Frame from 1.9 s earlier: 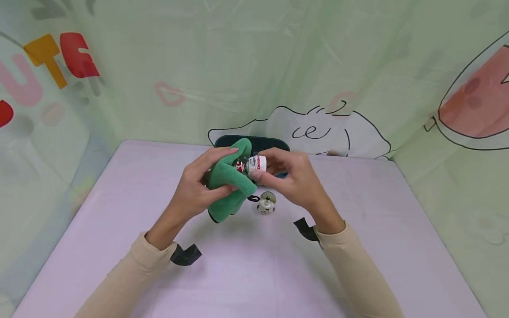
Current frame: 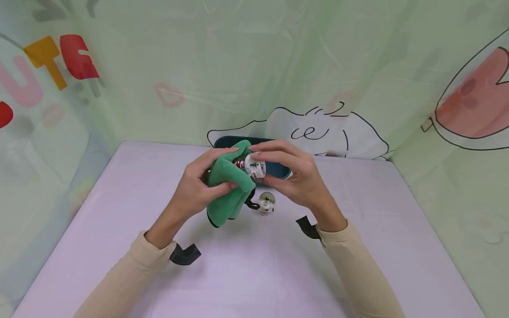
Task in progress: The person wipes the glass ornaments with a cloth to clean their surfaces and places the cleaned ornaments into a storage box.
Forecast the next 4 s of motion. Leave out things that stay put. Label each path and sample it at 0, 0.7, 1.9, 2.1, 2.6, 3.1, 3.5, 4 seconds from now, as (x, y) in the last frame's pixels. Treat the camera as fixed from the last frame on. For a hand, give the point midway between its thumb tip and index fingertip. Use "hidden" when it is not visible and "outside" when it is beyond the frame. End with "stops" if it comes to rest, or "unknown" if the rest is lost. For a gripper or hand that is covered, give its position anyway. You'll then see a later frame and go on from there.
snow globe with red Santa figure: (250, 165) (252, 165) (259, 161) stops
right hand: (268, 168) (267, 165) (271, 153) (272, 152) (265, 160) stops

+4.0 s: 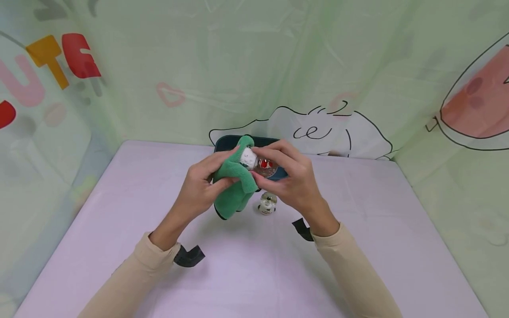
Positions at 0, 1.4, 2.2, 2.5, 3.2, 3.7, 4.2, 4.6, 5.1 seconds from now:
right hand: (265, 162) (264, 166) (267, 170) (267, 172) (268, 164) (268, 162) (265, 169) (263, 172) (266, 167)

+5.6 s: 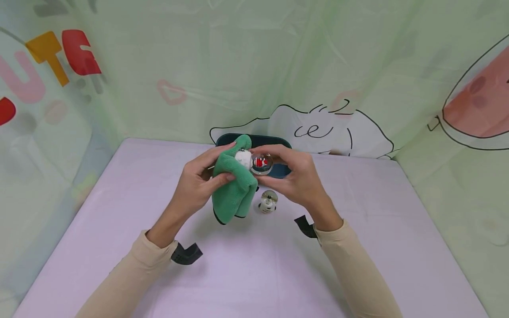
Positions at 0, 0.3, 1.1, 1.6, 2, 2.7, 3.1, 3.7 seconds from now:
green cleaning cloth: (233, 182) (233, 182) (233, 181) (231, 187) (226, 187) (208, 187) (200, 189) (186, 192)
snow globe with red Santa figure: (254, 162) (253, 162) (257, 158) (259, 158) (261, 156) (253, 154) (247, 152) (242, 150)
left hand: (247, 161) (247, 161) (247, 163) (246, 165) (239, 166) (219, 168) (212, 169) (197, 174)
right hand: (267, 166) (267, 166) (268, 159) (269, 156) (269, 155) (259, 154) (254, 153) (251, 149)

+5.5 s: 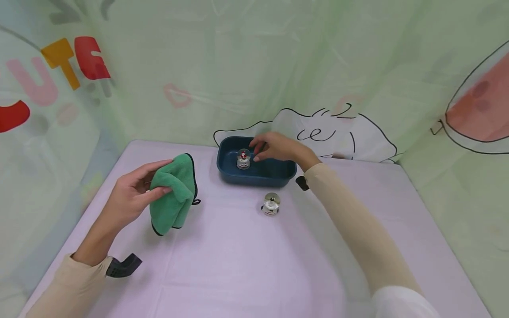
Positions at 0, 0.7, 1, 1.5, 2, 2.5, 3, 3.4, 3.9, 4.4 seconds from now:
green cleaning cloth: (173, 194) (190, 184) (198, 180) (212, 179) (225, 181) (230, 182) (234, 179) (236, 176) stops
snow globe with white figure: (270, 204) (270, 204) (270, 204) (270, 204) (272, 206) (279, 194) (270, 179) (265, 172) (262, 168) (259, 161)
left hand: (183, 177) (198, 167) (207, 164) (223, 162) (236, 164) (242, 165) (245, 162) (249, 157) (258, 160) (253, 160)
right hand: (264, 154) (275, 178) (281, 190) (283, 204) (281, 206) (283, 197) (275, 181) (272, 174) (267, 169) (269, 163)

